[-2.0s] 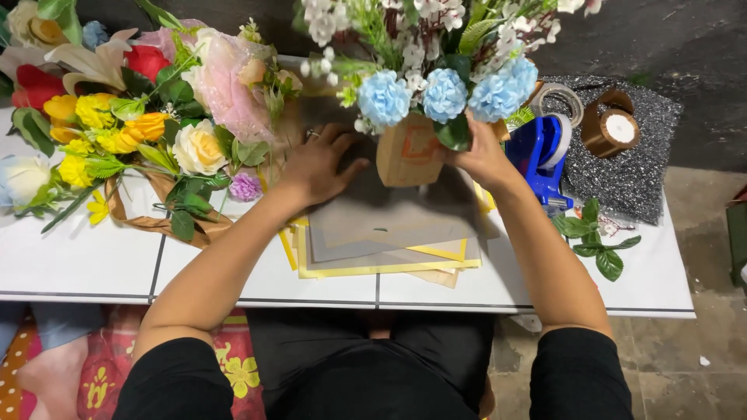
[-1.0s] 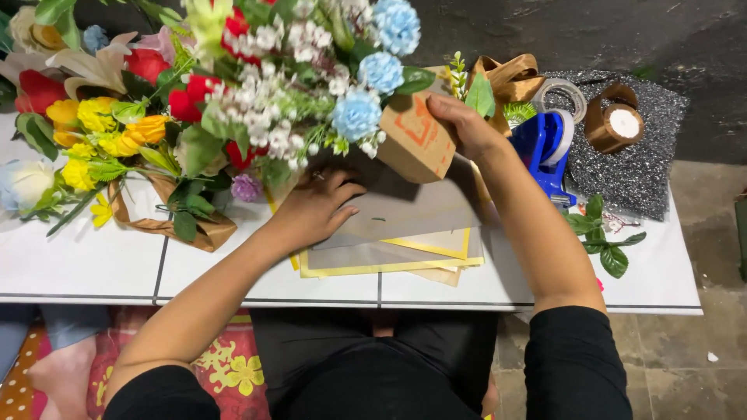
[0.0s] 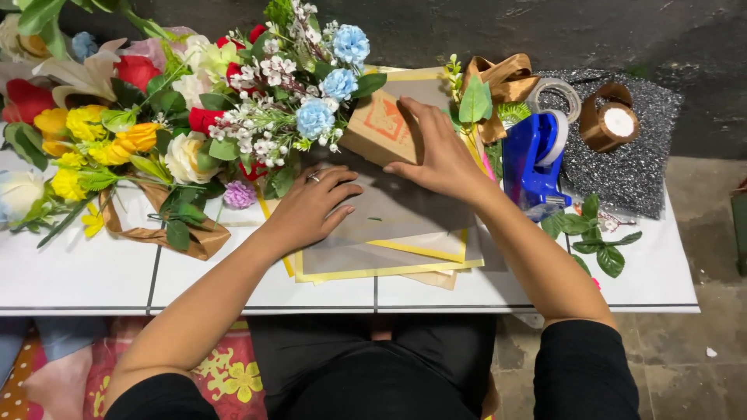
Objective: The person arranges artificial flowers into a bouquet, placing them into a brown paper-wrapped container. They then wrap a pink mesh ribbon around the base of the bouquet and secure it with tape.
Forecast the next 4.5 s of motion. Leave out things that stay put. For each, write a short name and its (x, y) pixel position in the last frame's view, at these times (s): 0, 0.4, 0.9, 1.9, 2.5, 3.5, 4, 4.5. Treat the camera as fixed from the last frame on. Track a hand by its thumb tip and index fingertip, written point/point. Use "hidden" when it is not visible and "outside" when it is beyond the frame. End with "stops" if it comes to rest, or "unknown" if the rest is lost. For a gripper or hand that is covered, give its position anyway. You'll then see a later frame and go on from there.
artificial flower bouquet in brown paper-wrapped container: (306, 98) (328, 100) (299, 97) stops
pink glittery mesh piece: (158, 49) (158, 49) (158, 49) (158, 49) (158, 49) (154, 38) (252, 135) (365, 167)
left hand: (350, 209)/(360, 192) (348, 207)/(355, 191) (383, 220)/(377, 207) (344, 208)/(336, 200) (195, 113)/(212, 109) outside/(117, 11) (241, 60)/(267, 29) (377, 117)/(406, 101)
right hand: (387, 171)/(401, 95) (395, 190)/(419, 138) (435, 171)/(445, 154) (421, 172)/(425, 158) (390, 202)/(425, 118) (396, 169)/(422, 124) (432, 204)/(449, 124) (410, 200)/(413, 181)

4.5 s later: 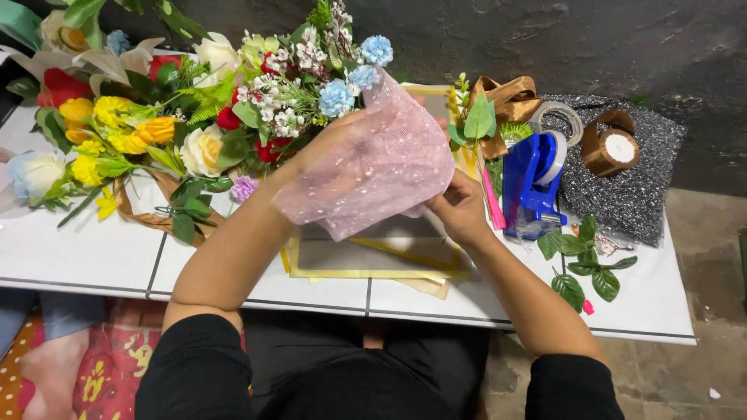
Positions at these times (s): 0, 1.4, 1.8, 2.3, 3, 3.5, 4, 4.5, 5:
pink glittery mesh piece: (376, 161) (423, 148) (434, 146) (408, 164) (393, 178) (466, 119) (437, 127) (422, 146) (414, 136)
left hand: (390, 112)/(417, 101) (373, 157)/(400, 95) (386, 145)/(402, 81) (378, 139)/(399, 119) (391, 143)/(412, 101) (416, 195)/(420, 192) (429, 165)/(427, 161) (449, 179)/(435, 160) (437, 172)/(422, 152)
right hand: (417, 198)/(420, 181) (460, 171)/(456, 144) (446, 173)/(458, 144) (446, 164)/(451, 158) (419, 188)/(421, 182) (498, 140)/(497, 132) (460, 157)/(478, 154) (443, 182)/(439, 175) (443, 171)/(449, 160)

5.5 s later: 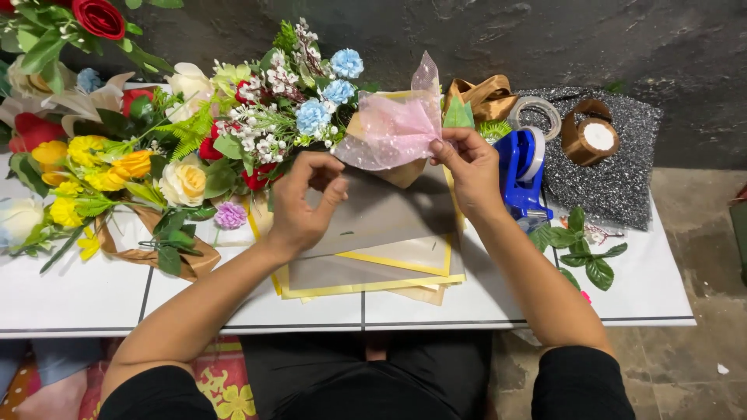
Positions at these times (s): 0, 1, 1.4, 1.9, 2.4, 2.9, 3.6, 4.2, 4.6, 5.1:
pink glittery mesh piece: (397, 126) (383, 61) (349, 115) (363, 109) (364, 116) (362, 111) (358, 115) (362, 119) (343, 115) (352, 127)
left hand: (346, 177)/(340, 168) (341, 117)/(345, 89) (313, 75)/(331, 47) (353, 118)/(357, 110) (352, 122)/(361, 108) (355, 122)/(352, 108) (360, 120)/(354, 101) (359, 125)/(354, 123) (338, 78)/(339, 74) (347, 112)/(342, 109)
right hand: (435, 142)/(439, 131) (420, 98)/(422, 84) (390, 121)/(384, 111) (387, 127)/(382, 117) (376, 132)/(379, 116) (369, 135)/(378, 121) (378, 130)/(379, 120) (372, 136)/(372, 122) stops

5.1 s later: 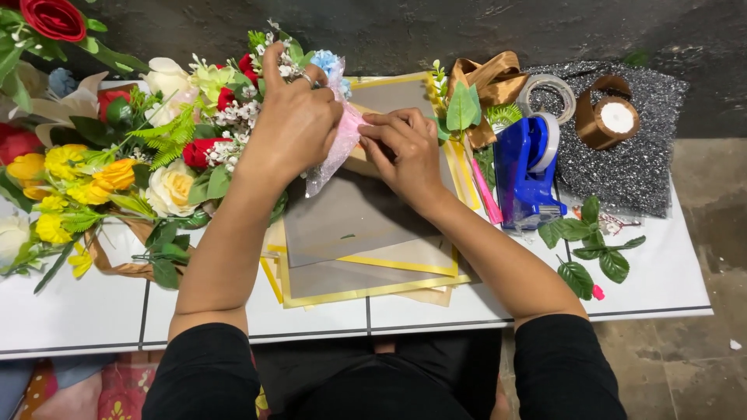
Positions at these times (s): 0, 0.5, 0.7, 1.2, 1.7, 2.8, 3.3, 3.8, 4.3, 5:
pink glittery mesh piece: (338, 131) (334, 129) (334, 133) (331, 132) (339, 136) (334, 139) (338, 139) (337, 134) (342, 129) (356, 124)
left hand: (332, 114)/(327, 111) (306, 86)/(304, 71) (329, 135)/(327, 119) (273, 100)/(273, 89) (324, 143)/(321, 135) (312, 124)/(313, 109) (321, 128)/(321, 108) (322, 79)/(323, 63) (318, 140)/(315, 139) (306, 112)/(303, 104)
right hand: (364, 140)/(362, 130) (367, 139)/(365, 132) (365, 139)/(364, 132) (355, 158)/(367, 140) (348, 171)/(366, 137) (354, 170)/(368, 136) (352, 167)/(368, 133) (352, 168)/(368, 135) (352, 159)/(369, 132) (396, 122)/(392, 107)

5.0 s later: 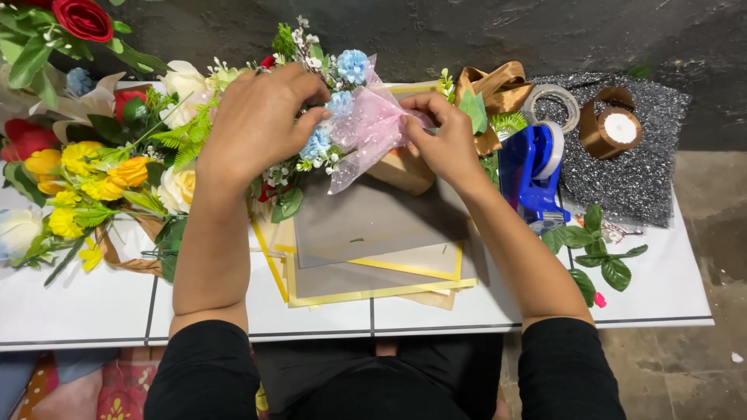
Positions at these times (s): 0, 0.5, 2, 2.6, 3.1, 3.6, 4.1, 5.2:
pink glittery mesh piece: (366, 124) (433, 46) (378, 83) (372, 85) (386, 82) (371, 78) (378, 81) (361, 130)
left hand: (320, 110)/(317, 102) (353, 142)/(350, 129) (415, 115)/(386, 91) (399, 110)/(378, 96) (426, 125)/(392, 103) (411, 107)/(388, 95) (314, 69)/(305, 133) (362, 134)/(365, 110)
right hand: (407, 123)/(403, 108) (460, 85)/(462, 73) (417, 115)/(418, 107) (400, 110)/(415, 96) (415, 99)/(432, 96) (394, 120)/(402, 92) (416, 106)/(419, 85) (383, 136)/(384, 117)

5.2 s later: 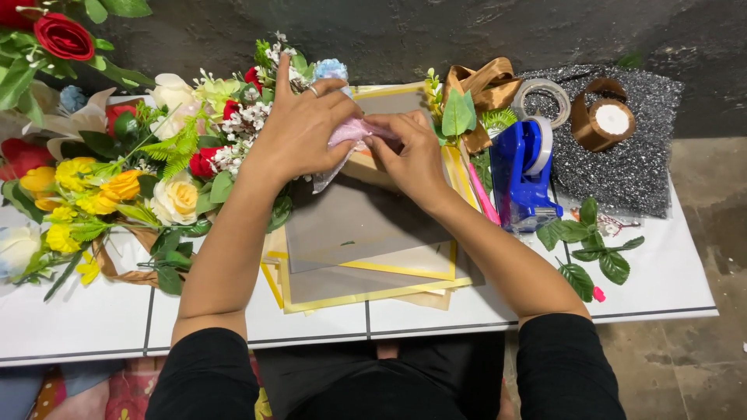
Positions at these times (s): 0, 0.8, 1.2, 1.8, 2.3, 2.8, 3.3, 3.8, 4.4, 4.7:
pink glittery mesh piece: (348, 135) (338, 131) (348, 120) (377, 77) (347, 127) (346, 131) (360, 128) (344, 132) (341, 132) (332, 126)
left hand: (349, 139)/(351, 116) (344, 113)/(341, 95) (307, 88)/(320, 81) (329, 123)/(327, 94) (363, 140)/(367, 109) (358, 145)/(353, 121) (350, 127)/(347, 129) (344, 138)/(343, 126) (344, 145)/(344, 133) (309, 117)/(308, 104)
right hand: (370, 140)/(369, 121) (360, 149)/(367, 144) (382, 132)/(383, 130) (402, 106)/(406, 105) (370, 140)/(370, 132) (369, 140)/(369, 133) (375, 129)/(378, 117) (362, 148)/(362, 136) stops

